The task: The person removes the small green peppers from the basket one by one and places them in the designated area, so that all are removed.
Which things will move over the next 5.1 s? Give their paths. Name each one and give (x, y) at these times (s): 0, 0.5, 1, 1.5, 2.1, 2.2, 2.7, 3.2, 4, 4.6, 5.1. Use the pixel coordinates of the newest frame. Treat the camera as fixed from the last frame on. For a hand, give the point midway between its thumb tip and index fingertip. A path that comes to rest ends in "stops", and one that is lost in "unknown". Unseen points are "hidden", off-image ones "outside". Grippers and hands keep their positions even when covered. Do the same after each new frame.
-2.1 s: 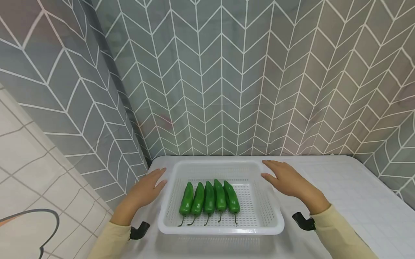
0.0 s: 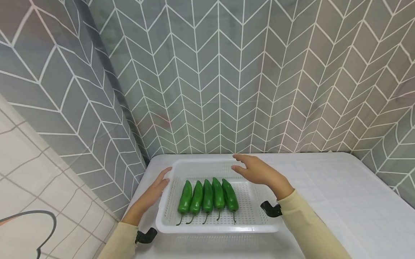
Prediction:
green pepper: (230, 195) (230, 195) (230, 195) (230, 195) (230, 195) (230, 195) (231, 196) (231, 193) (233, 190) (238, 186) (243, 184)
right hand: (232, 162) (227, 167) (223, 170) (224, 176) (227, 186) (228, 188) (227, 190) (227, 187) (230, 183) (233, 178) (238, 176)

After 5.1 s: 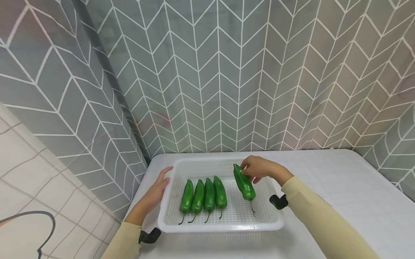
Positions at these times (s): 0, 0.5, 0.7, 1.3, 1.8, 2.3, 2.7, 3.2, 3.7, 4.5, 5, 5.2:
green pepper: (244, 183) (253, 180) (255, 181) (263, 179) (270, 176) (276, 176) (279, 177) (284, 180) (283, 187) (282, 194) stops
right hand: (239, 174) (248, 172) (251, 172) (259, 171) (267, 168) (273, 168) (277, 168) (282, 173) (282, 179) (279, 187) stops

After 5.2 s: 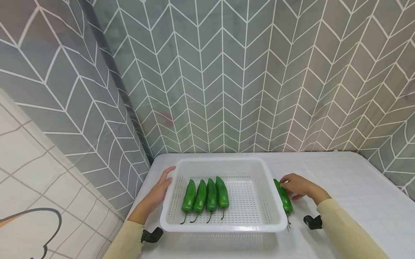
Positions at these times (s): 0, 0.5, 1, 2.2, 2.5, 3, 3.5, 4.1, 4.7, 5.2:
right hand: (282, 186) (283, 177) (279, 171) (267, 157) (262, 154) (254, 152) (245, 155) (236, 161) (230, 166) (228, 170)

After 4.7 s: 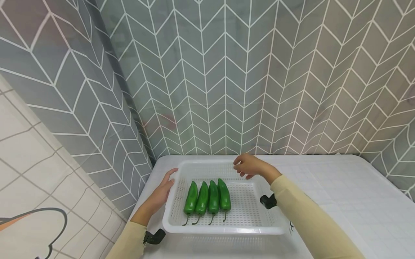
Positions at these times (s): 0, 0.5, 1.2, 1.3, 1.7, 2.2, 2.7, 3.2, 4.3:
green pepper: (224, 195) (224, 195) (224, 195) (224, 195) (224, 195) (224, 195) (224, 195) (225, 195) (233, 184)
right hand: (233, 167) (230, 172) (225, 181) (224, 182) (224, 184) (223, 191) (224, 192) (224, 191) (233, 177)

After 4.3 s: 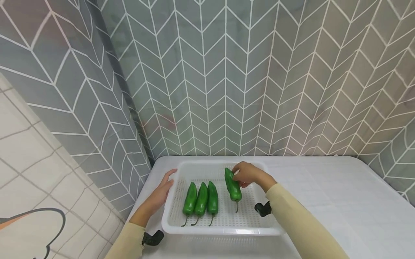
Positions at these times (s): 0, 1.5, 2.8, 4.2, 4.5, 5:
green pepper: (233, 185) (248, 176) (272, 173) (292, 187) (294, 192) (295, 197)
right hand: (232, 178) (248, 168) (272, 167) (294, 180) (295, 185) (295, 190)

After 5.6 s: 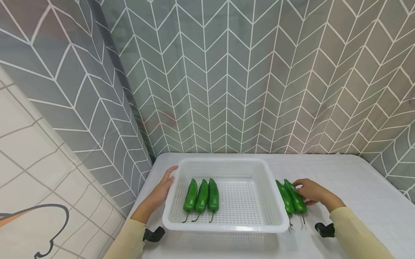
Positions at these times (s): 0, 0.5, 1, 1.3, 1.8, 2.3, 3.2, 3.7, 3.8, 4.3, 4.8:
right hand: (296, 191) (297, 180) (287, 172) (280, 168) (272, 163) (264, 158) (246, 157) (239, 163) (238, 164) (232, 167) (229, 170)

